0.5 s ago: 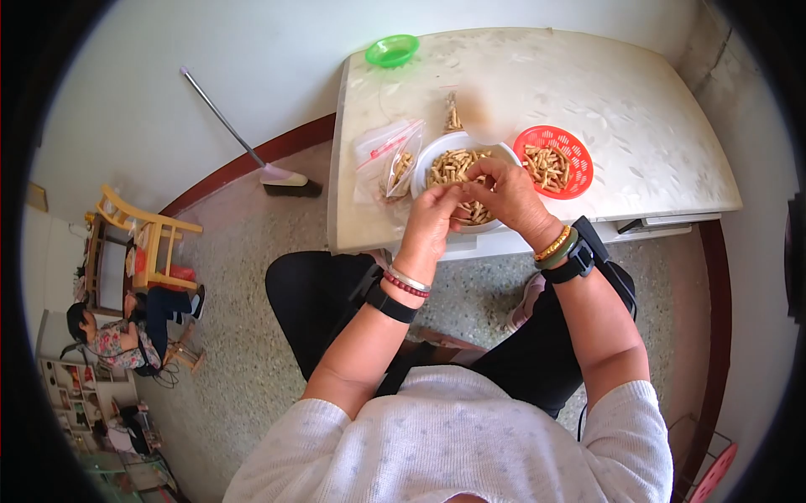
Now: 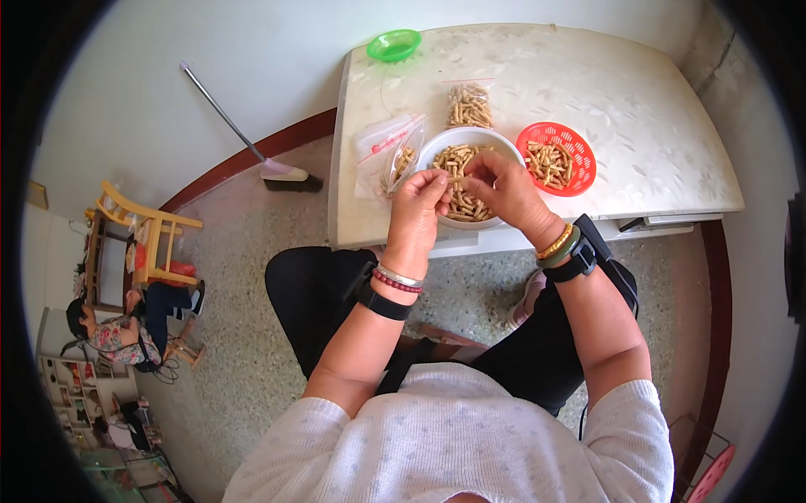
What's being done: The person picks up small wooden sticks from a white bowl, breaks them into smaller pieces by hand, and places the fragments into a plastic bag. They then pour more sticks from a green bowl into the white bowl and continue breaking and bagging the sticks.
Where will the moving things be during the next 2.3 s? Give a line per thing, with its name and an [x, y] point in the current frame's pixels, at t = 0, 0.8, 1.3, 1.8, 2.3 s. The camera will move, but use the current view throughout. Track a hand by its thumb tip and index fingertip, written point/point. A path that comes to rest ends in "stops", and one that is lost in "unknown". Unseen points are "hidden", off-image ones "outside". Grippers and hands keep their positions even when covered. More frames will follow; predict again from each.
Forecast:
small wooden stick: [456, 180] [454, 183] [454, 183] [442, 177] [415, 150]
left hand: [446, 177]/[448, 175] [442, 183]/[442, 175] [438, 188]/[440, 181] [427, 186]/[427, 178] [391, 159]/[382, 151]
right hand: [468, 183]/[474, 176] [467, 184]/[472, 188] [465, 187]/[467, 177] [454, 175]/[457, 172] [431, 153]/[433, 142]

